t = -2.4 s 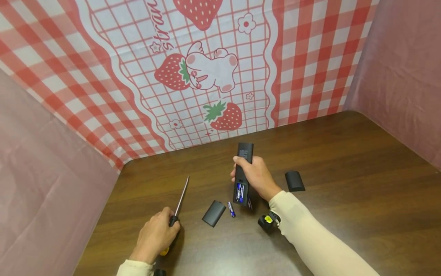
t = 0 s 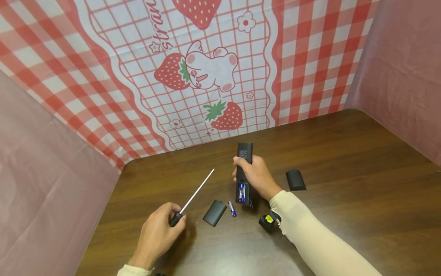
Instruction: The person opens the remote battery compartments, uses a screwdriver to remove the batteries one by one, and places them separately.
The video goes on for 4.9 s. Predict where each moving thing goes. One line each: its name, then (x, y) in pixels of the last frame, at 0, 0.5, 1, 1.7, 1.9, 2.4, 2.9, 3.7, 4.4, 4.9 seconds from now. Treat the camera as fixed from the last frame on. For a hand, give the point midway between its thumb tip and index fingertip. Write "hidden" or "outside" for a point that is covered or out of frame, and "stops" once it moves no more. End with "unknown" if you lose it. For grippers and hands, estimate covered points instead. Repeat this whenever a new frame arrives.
black remote control: (244, 173) (245, 173) (246, 172) (246, 172) (246, 172) (245, 172) (246, 172) (249, 173) (250, 173) (253, 173)
screwdriver with black and yellow handle: (181, 212) (177, 213) (181, 214) (188, 217) (190, 217) (192, 217) (195, 215) (201, 208) (203, 207) (205, 208)
blue and silver battery: (240, 192) (242, 192) (243, 192) (242, 191) (242, 191) (243, 192) (245, 192) (251, 193) (252, 194) (255, 196)
blue and silver battery: (244, 192) (245, 192) (246, 192) (246, 192) (246, 191) (246, 192) (248, 192) (253, 193) hidden hidden
left hand: (187, 214) (185, 216) (188, 216) (197, 217) (197, 217) (199, 218) (203, 217) (207, 209) (210, 207) (213, 208)
right hand: (239, 161) (240, 160) (241, 159) (241, 160) (241, 160) (240, 160) (242, 160) (242, 162) (243, 165) (248, 164)

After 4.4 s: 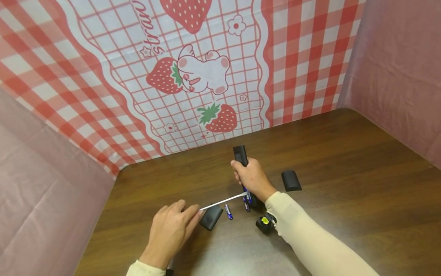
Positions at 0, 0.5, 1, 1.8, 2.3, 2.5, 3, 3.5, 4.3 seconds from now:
black remote control: (245, 175) (248, 174) (247, 174) (254, 172) (258, 168) (259, 168) (263, 164) (258, 168) (259, 168)
screwdriver with black and yellow handle: (198, 210) (200, 211) (202, 208) (206, 199) (209, 195) (210, 193) (213, 192) (209, 190) (211, 189)
blue and silver battery: (247, 195) (250, 197) (250, 195) (253, 191) (256, 187) (257, 186) (259, 182) (257, 187) (257, 186)
blue and silver battery: hidden hidden hidden (255, 191) (258, 187) (259, 186) (261, 182) (259, 187) (259, 186)
left hand: (205, 210) (208, 211) (209, 207) (213, 200) (216, 197) (217, 195) (219, 193) (216, 191) (217, 189)
right hand: (237, 167) (242, 166) (241, 166) (247, 163) (251, 159) (252, 158) (257, 156) (251, 160) (252, 159)

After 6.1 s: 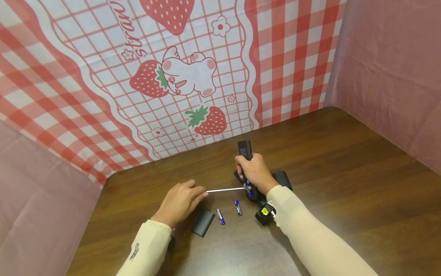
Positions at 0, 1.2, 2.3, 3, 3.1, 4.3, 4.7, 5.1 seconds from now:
screwdriver with black and yellow handle: (202, 192) (201, 194) (193, 203) (191, 206) (192, 206) (194, 207) stops
blue and silver battery: (248, 190) (237, 210) stops
left hand: (211, 194) (209, 195) (199, 204) (197, 208) stops
right hand: (241, 164) (240, 162) (242, 153) (237, 154) stops

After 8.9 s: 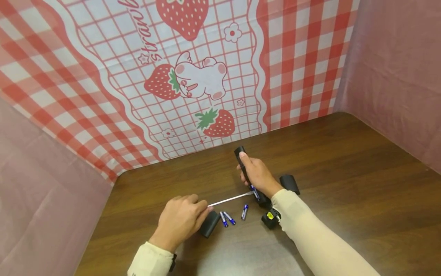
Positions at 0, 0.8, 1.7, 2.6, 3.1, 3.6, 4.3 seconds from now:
blue and silver battery: (255, 192) (256, 194) (256, 193) (256, 193) (257, 193) (247, 197) (238, 256)
left hand: (210, 210) (211, 211) (213, 207) (213, 208) (213, 208) (213, 200) (213, 205)

